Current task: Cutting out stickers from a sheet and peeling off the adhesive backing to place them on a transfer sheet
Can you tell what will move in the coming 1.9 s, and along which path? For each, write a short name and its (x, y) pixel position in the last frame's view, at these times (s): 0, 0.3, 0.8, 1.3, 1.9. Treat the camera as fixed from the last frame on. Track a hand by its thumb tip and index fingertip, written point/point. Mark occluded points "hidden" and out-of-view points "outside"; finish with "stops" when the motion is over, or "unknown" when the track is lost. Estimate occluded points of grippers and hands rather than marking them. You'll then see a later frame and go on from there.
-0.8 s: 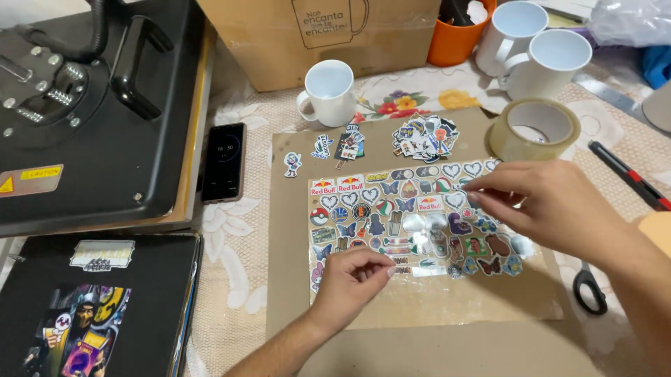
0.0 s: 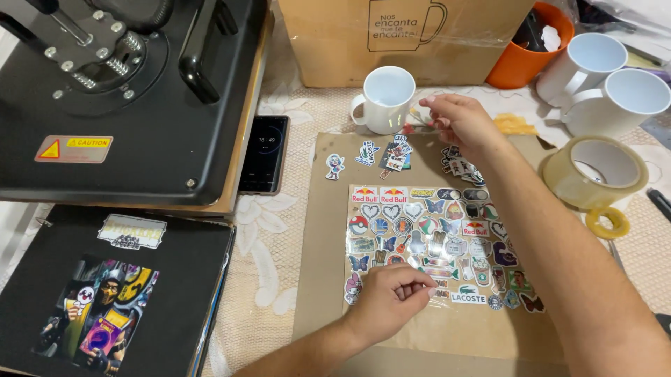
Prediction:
left hand: (432, 290)/(435, 287) (432, 291)/(436, 288) (368, 190)/(361, 168) (357, 117)/(357, 97) (356, 117)/(360, 94)
right hand: (427, 102)/(420, 102) (412, 109)/(412, 108) (409, 108)/(412, 108) (412, 110)/(413, 110) (417, 112)/(416, 115)

